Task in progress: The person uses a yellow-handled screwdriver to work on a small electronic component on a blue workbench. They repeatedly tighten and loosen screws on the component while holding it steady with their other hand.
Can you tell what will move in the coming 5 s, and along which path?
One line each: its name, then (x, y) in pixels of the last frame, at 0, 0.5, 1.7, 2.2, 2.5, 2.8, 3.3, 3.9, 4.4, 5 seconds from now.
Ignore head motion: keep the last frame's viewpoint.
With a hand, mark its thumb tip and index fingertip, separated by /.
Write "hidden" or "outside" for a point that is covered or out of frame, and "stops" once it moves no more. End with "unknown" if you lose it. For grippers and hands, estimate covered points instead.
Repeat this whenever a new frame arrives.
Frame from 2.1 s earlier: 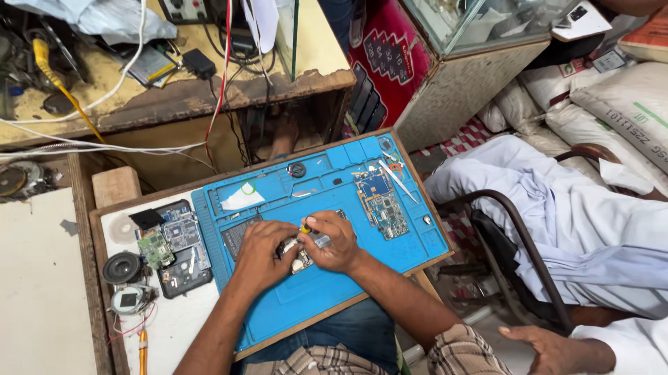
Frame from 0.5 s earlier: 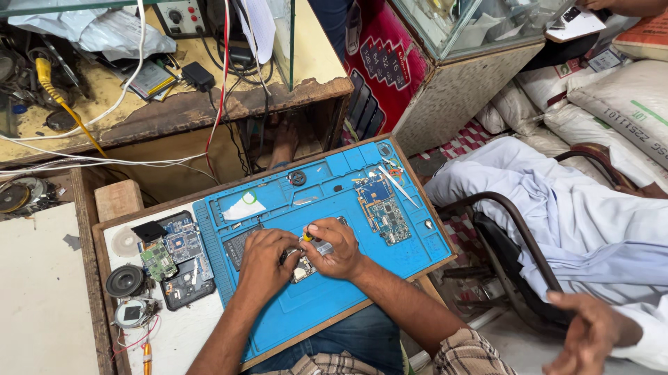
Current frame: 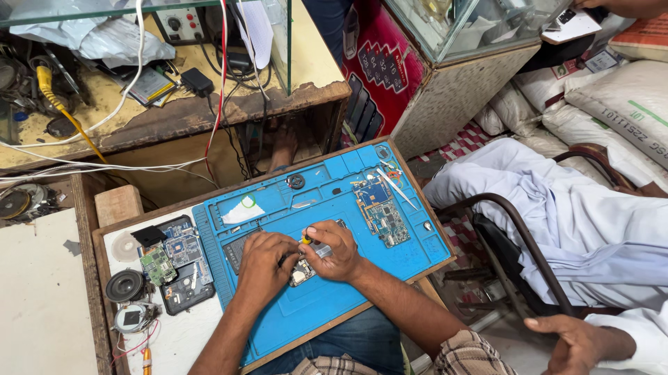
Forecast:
right hand: (300, 246)/(308, 231) (301, 246)/(311, 229) (304, 257)/(316, 233) (303, 253)/(312, 234) (306, 252)/(321, 231) (303, 250)/(315, 233) (303, 245)/(313, 228) (303, 249)/(314, 234) (300, 251)/(307, 238) (295, 258)/(300, 244)

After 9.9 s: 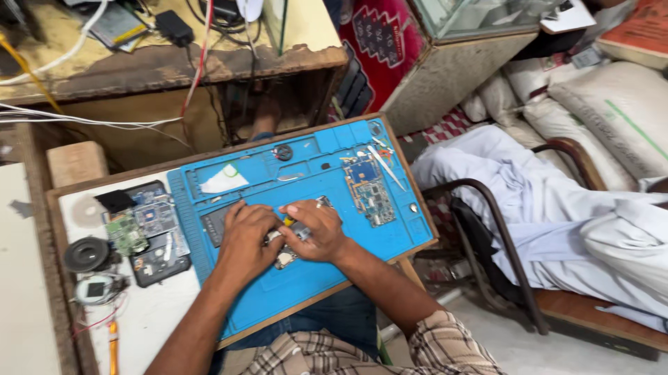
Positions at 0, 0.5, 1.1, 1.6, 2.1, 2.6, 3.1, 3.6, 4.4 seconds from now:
yellow-handled screwdriver: (287, 220) (293, 219) (294, 220) (293, 221) (294, 221) (297, 220) (300, 222) (307, 225) (305, 225)
right hand: (282, 226)/(291, 208) (285, 225)/(294, 204) (285, 226)/(297, 206) (285, 226)/(296, 206) (285, 227)/(296, 207) (287, 238)/(299, 206) (291, 228)/(300, 208) (295, 232)/(307, 211) (293, 234)/(306, 211)

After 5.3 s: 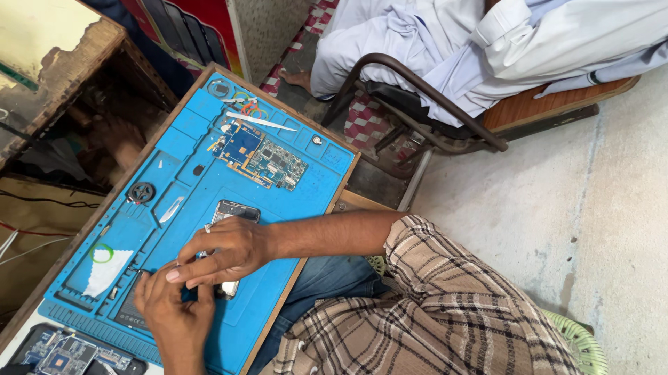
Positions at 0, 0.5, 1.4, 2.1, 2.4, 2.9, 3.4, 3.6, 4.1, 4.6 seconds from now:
right hand: (193, 290)/(175, 279) (190, 289)/(172, 278) (192, 290)/(172, 279) (185, 289)/(167, 274) (188, 287)/(170, 274) (186, 287)/(169, 272) (182, 289)/(164, 279) (182, 288)/(164, 280) (179, 287)/(159, 282) (176, 292)/(160, 285)

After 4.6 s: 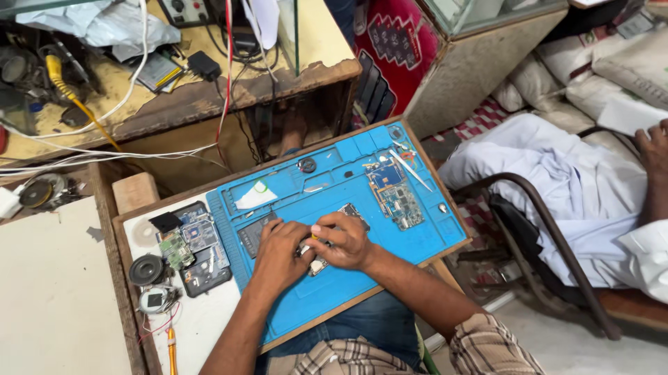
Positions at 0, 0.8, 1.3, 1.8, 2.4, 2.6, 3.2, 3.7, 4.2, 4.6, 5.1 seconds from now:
yellow-handled screwdriver: (314, 236) (312, 236) (310, 236) (312, 236) (319, 224) (318, 224) (305, 226) (306, 228) (310, 231) (308, 228) (316, 231)
right hand: (304, 243)/(313, 228) (302, 244)/(310, 228) (301, 243)/(308, 226) (303, 243)/(310, 224) (313, 232)/(337, 207) (312, 236)/(331, 207) (299, 233)/(305, 212) (302, 235)/(309, 219) (304, 238)/(314, 223) (304, 233)/(315, 223) (311, 231)/(318, 219)

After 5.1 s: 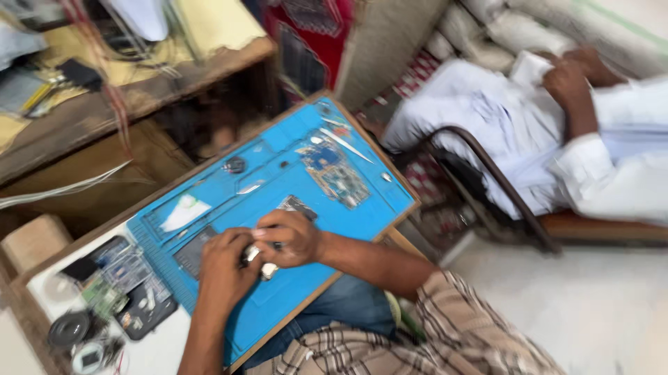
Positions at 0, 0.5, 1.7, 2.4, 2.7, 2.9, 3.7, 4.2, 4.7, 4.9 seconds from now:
right hand: (253, 237)/(256, 226) (256, 241)/(261, 227) (250, 246)/(254, 231) (250, 254)/(253, 240) (251, 254)/(252, 239) (253, 255)/(253, 241) (253, 253)/(252, 240) (252, 255)/(252, 243) stops

